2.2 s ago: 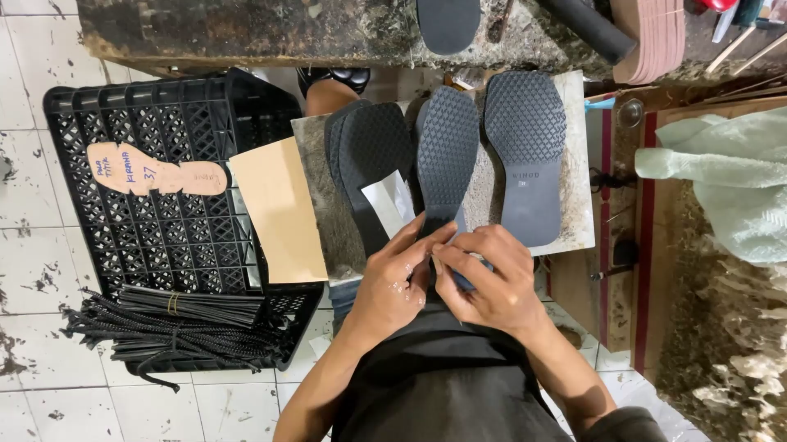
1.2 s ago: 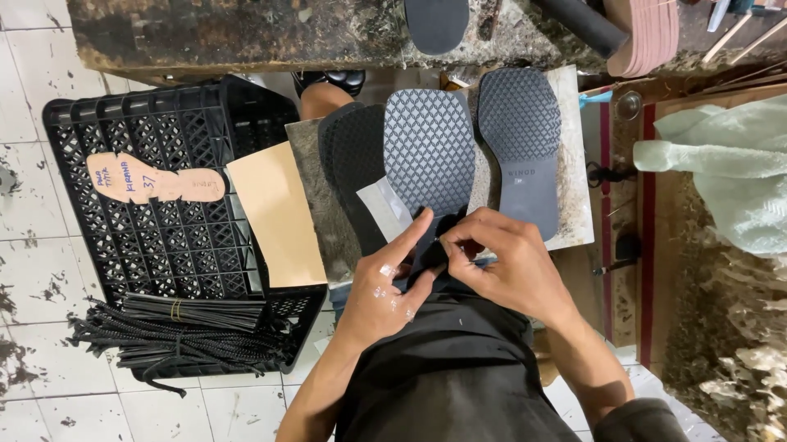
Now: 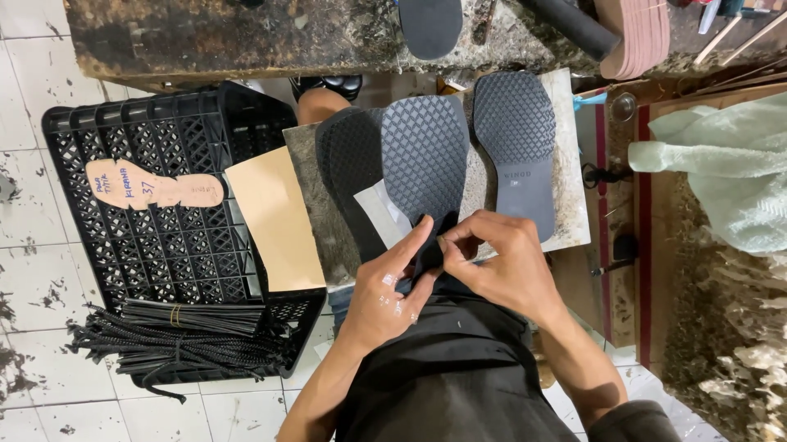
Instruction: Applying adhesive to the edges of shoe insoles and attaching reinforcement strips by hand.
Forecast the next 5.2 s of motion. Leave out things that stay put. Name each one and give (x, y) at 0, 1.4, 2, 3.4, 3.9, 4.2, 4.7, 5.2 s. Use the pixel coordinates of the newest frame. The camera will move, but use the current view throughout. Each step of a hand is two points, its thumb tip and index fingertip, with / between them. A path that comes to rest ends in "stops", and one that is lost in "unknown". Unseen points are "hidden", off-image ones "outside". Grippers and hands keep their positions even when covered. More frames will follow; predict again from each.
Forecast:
black textured rubber sole: (424, 184) (518, 151) stops
black textured rubber sole: hidden (435, 176) (420, 185) (425, 185) (420, 192) stops
left hand: (433, 269)/(428, 215) (419, 250)/(408, 210) (421, 257)/(414, 208) (412, 263)/(399, 208) (426, 267)/(422, 218) (427, 270)/(425, 219) (424, 266)/(425, 218) (425, 267)/(413, 214)
right hand: (442, 242)/(443, 247) (420, 227)/(453, 190) (446, 252)/(430, 234) (448, 249)/(450, 258) (441, 253)/(437, 258) (442, 252)/(437, 254) (440, 249)/(434, 251) (444, 240)/(462, 225)

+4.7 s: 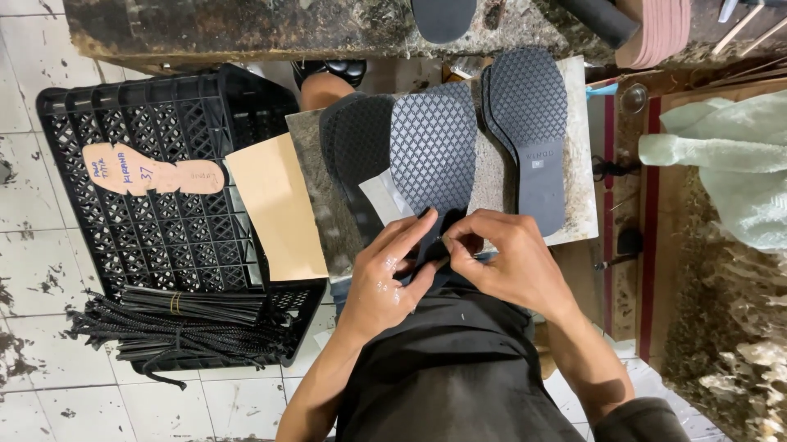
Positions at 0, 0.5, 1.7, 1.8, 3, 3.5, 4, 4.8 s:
black textured rubber sole: (433, 182) (429, 184) (533, 144) stops
black textured rubber sole: hidden hidden (445, 168) (450, 168) (432, 174) (424, 177) (423, 179) (436, 183)
left hand: (432, 259)/(435, 209) (433, 259)/(422, 205) (431, 241)/(429, 208) (438, 243)/(437, 208) (442, 250)/(448, 193) (442, 246)/(440, 184) (442, 248)/(439, 189) (440, 269)/(435, 195)
right hand: (449, 242)/(443, 243) (453, 232)/(473, 217) (455, 216)/(474, 187) (459, 216)/(471, 195) (434, 298)/(424, 299) (434, 292)/(422, 281) (430, 299)/(426, 298) (462, 251)/(457, 259)

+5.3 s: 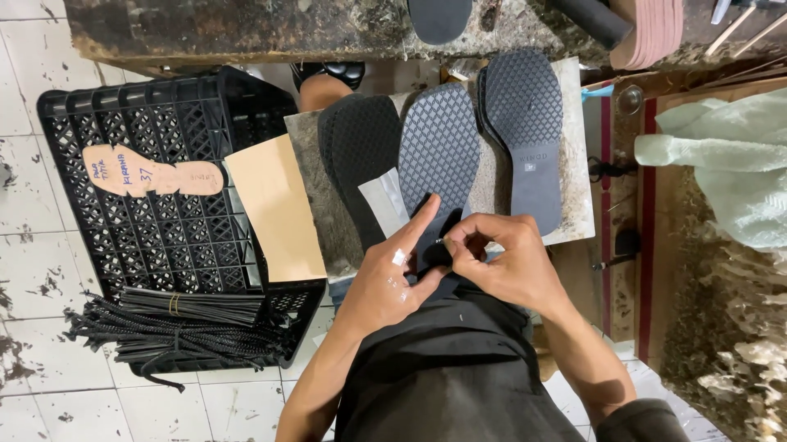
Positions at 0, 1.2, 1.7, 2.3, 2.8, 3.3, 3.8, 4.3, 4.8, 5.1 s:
black textured rubber sole: (437, 179) (422, 166) outside (433, 10) stops
black textured rubber sole: hidden hidden (436, 165) (436, 165) (455, 178) (443, 171) (442, 179) (450, 183) stops
left hand: (438, 265)/(436, 194) (438, 252)/(403, 175) (406, 228)/(399, 191) (399, 227)/(385, 187) (458, 274)/(451, 207) (428, 267)/(429, 180) (432, 263)/(434, 185) (441, 265)/(444, 200) (427, 266)/(447, 190) (423, 265)/(447, 192)
right hand: (454, 243)/(449, 249) (446, 210)/(452, 178) outside (420, 214)/(448, 165) (469, 228)/(469, 207) (420, 286)/(407, 288) (418, 295)/(411, 295) (427, 295)/(428, 301) (422, 292)/(416, 295) (423, 294)/(419, 297)

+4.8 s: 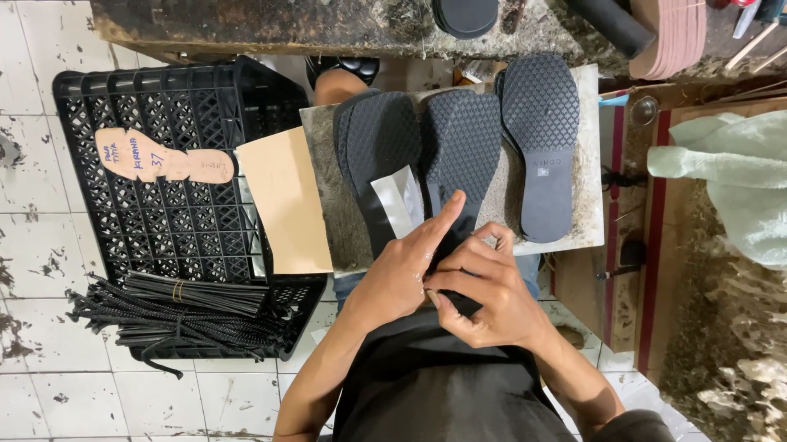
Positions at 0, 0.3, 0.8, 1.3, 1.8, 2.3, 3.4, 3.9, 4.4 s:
black textured rubber sole: (465, 179) (465, 181) (482, 187) (464, 184) (471, 189) (474, 188) (492, 44) outside (477, 15)
left hand: (438, 264)/(464, 188) (434, 263)/(464, 190) (445, 270)/(465, 203) (450, 272)/(444, 193) (453, 275)/(454, 195) (452, 275)/(455, 198) (438, 247)/(401, 177) (427, 234)/(410, 184) (437, 241)/(425, 187)
right hand: (433, 289)/(427, 292) (433, 292)/(429, 294) (429, 295)/(435, 298) (473, 273)/(473, 281) (479, 243)/(474, 249) (481, 243)/(475, 248) (524, 44)/(536, 12) (410, 24)/outside (457, 207)/(489, 157)

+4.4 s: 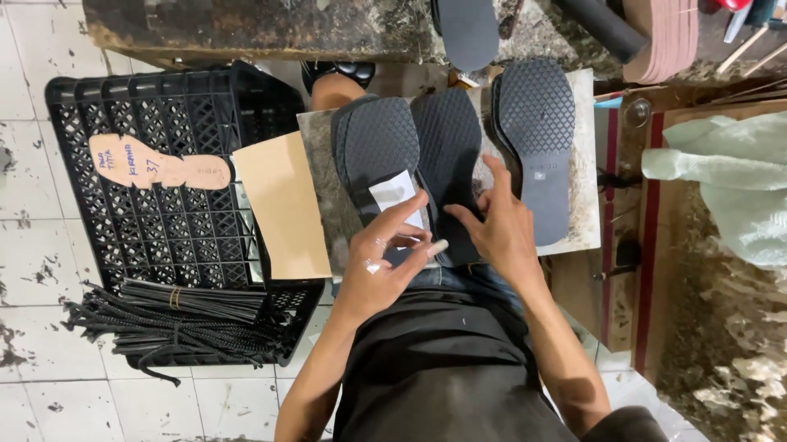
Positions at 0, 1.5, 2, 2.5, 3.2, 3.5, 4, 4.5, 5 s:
black textured rubber sole: (450, 176) (446, 178) (447, 179) (450, 183) (462, 144) (462, 9) (474, 33) stops
left hand: (436, 247)/(424, 194) (452, 273)/(445, 181) (450, 274)/(450, 196) (454, 274)/(457, 195) (456, 278)/(409, 182) (434, 253)/(428, 202) (411, 232)/(400, 189) (475, 294)/(463, 205) (452, 259)/(470, 206)
right hand: (455, 212)/(487, 163) (470, 249)/(470, 260) (465, 243)/(464, 254) (464, 241)/(463, 246) (500, 169)/(501, 154) (477, 3)/outside (428, 184)/(465, 133) (461, 236)/(480, 204) (443, 266)/(439, 255)

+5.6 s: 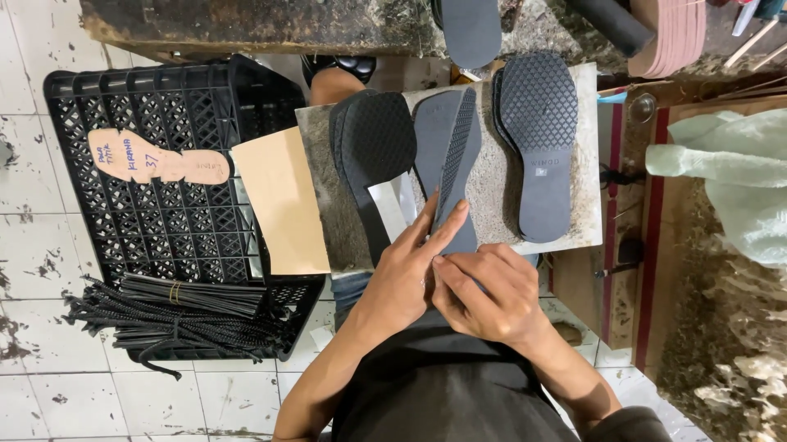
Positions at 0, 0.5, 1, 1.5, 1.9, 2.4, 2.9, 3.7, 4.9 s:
black textured rubber sole: (456, 174) (424, 184) (417, 182) (419, 184) (418, 182) (514, 174) (538, 149) stops
black textured rubber sole: (432, 147) (432, 147) (432, 147) (432, 147) (432, 147) (432, 147) (432, 147) (444, 172) (448, 174)
left hand: (447, 256)/(467, 202) (427, 245)/(417, 189) (448, 251)/(425, 190) (444, 250)/(441, 199) (447, 252)/(430, 192) (463, 266)/(438, 193) (431, 235)/(427, 201) (444, 248)/(447, 199) (448, 251)/(447, 190)
right hand: (441, 261)/(436, 268) (482, 248)/(481, 244) (467, 232)/(458, 230) (460, 235)/(455, 232) (443, 244)/(443, 228) (541, 208)/(552, 181) (443, 231)/(466, 174) (463, 261)/(469, 242) (432, 287)/(434, 299)

